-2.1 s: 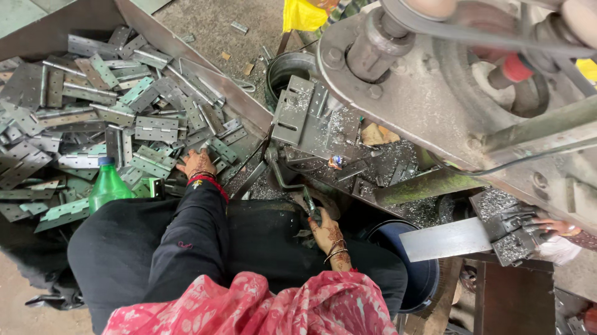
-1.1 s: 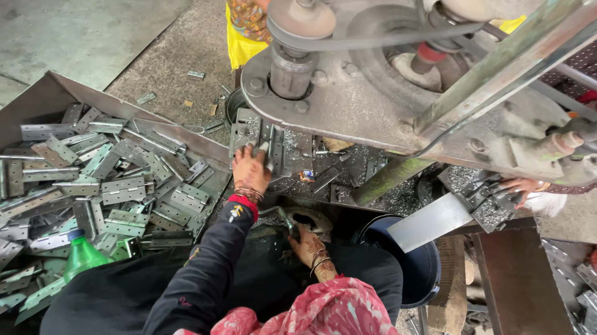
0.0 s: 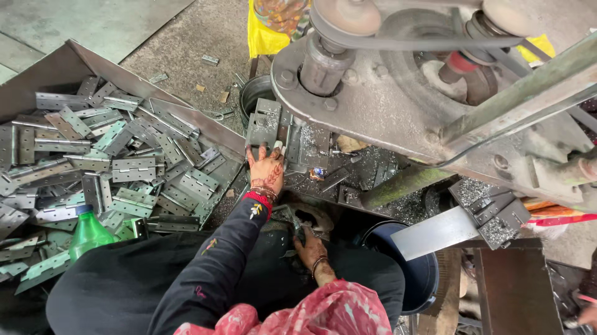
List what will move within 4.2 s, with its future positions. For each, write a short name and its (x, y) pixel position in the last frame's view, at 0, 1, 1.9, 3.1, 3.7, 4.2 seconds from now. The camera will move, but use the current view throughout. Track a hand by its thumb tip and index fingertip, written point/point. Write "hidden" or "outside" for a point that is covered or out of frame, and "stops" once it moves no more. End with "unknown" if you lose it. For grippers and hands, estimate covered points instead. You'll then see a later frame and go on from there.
steel butt hinge: (288, 141) (289, 131) (289, 118) (297, 169) (288, 148) (286, 138)
left hand: (278, 161)/(281, 152) (282, 144)/(283, 138) (284, 133)/(286, 124) (276, 176)/(277, 161) (279, 170)/(283, 151) (280, 159)/(281, 147)
right hand: (289, 234)/(300, 219) (293, 229)/(303, 216) (295, 233)/(304, 223) (312, 192)/(318, 179) (296, 184)/(297, 168) (294, 237)/(306, 221)

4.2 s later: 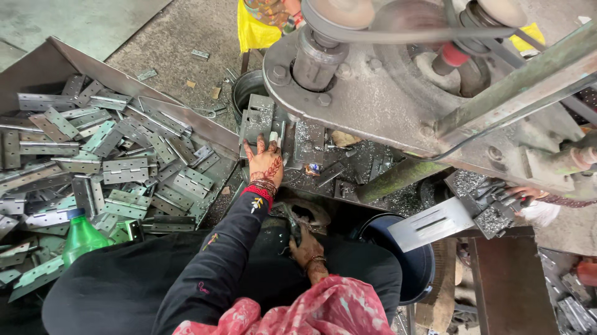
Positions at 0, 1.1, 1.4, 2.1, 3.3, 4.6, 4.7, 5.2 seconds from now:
steel butt hinge: (283, 138) (284, 123) (285, 125) (284, 121) hidden hidden hidden hidden
steel butt hinge: (194, 182) (194, 182) (194, 182) (194, 182) (192, 179) (284, 136) (285, 138) (281, 133)
bent metal lever handle: (294, 227) (294, 221) (296, 224) (292, 224) (290, 215) (296, 219) stops
left hand: (277, 160)/(277, 148) (278, 141)/(280, 132) (276, 147)/(279, 138) (281, 139)/(284, 127) (200, 184)/(176, 167) (283, 172)/(287, 156) (282, 167)/(287, 154) (286, 167)/(283, 155)
right hand: (291, 237)/(303, 220) (294, 230)/(302, 218) (293, 228)/(303, 217) (292, 230)/(301, 219) (294, 227)/(302, 216) stops

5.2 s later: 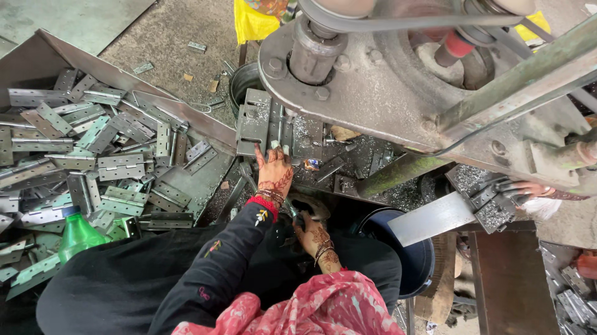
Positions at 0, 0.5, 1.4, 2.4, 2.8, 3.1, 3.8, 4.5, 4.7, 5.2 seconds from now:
steel butt hinge: (280, 128) (283, 123) (284, 124) (276, 123) (279, 121) (281, 116) (279, 118) (280, 121) stops
left hand: (285, 164)/(282, 151) (284, 156)/(282, 148) (288, 158)/(284, 151) (271, 150)/(270, 146) (276, 145)/(276, 139) (268, 144)/(273, 134) (275, 142)/(275, 130) (277, 143)/(278, 131) (278, 141)/(280, 129) (275, 146)/(275, 134)

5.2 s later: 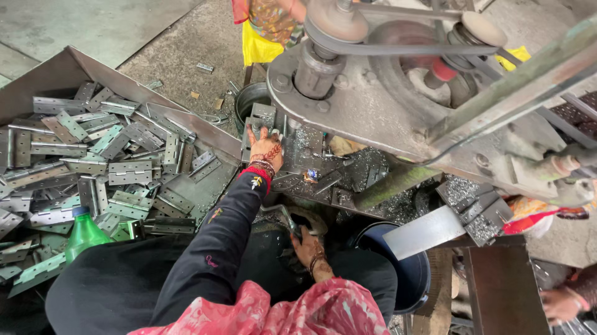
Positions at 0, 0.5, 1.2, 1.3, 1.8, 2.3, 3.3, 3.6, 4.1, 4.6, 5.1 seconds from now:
steel butt hinge: (284, 130) (280, 158) (294, 163) (300, 157) (285, 150) (283, 141) (285, 134) (286, 133) (281, 126) (286, 128) (287, 122)
left hand: (278, 152)/(278, 141) (273, 182)/(276, 167) (265, 169)/(267, 160) (270, 163)/(274, 152) (280, 172)/(280, 155) (282, 162)/(280, 157) (276, 155)/(280, 146) (279, 152)/(283, 144) (275, 144)/(276, 139) (279, 152)/(280, 147) (282, 143)/(284, 134)
right hand: (291, 232)/(301, 222) (294, 230)/(303, 223) (310, 181)/(310, 174) (314, 170)/(314, 166) (297, 185)/(296, 168) (288, 239)/(300, 218) (294, 230)/(300, 222) (296, 231)/(301, 221) (292, 233)/(296, 224) (293, 232)/(301, 221) (293, 227)/(300, 217)

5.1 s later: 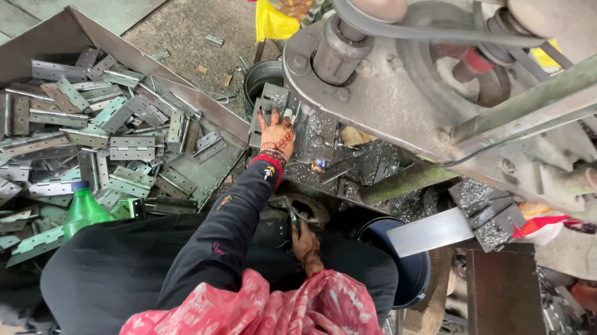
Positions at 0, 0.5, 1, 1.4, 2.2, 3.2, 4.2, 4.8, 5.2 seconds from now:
steel butt hinge: (175, 181) (175, 181) (158, 171) (168, 167) (216, 143) (287, 136) (288, 128) (292, 121) (292, 117)
left hand: (288, 135)/(291, 125) (223, 143)/(215, 128) (176, 176)/(166, 163) (189, 184)/(173, 167) (198, 138)/(191, 123) (278, 156)/(278, 149) (280, 148)/(282, 141) (282, 140)/(285, 132) (281, 138)/(284, 132)

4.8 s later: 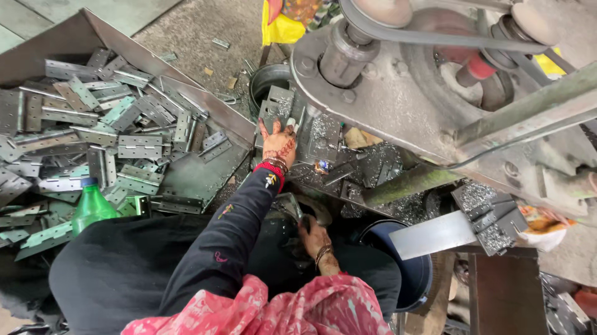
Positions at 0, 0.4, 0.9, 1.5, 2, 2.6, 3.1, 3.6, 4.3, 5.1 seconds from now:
steel butt hinge: (299, 122) (299, 117) (295, 118) (295, 118) (288, 151) (313, 160) (296, 149) (293, 135) (295, 126) (297, 120)
left hand: (289, 141)/(292, 133) (289, 139)/(291, 133) (288, 138)/(291, 126) (289, 141)/(289, 131) (278, 176)/(282, 162) (288, 161)/(288, 151) (287, 174)/(289, 153) (288, 157)/(287, 154) (289, 147)/(292, 135) (287, 142)/(289, 135)
right hand: (299, 225)/(306, 215) (297, 230)/(306, 217) (295, 229)/(302, 220) (297, 227)/(305, 219) (298, 227)/(305, 221) (322, 171)/(328, 163) (301, 180)/(299, 162) (294, 232)/(305, 214) stops

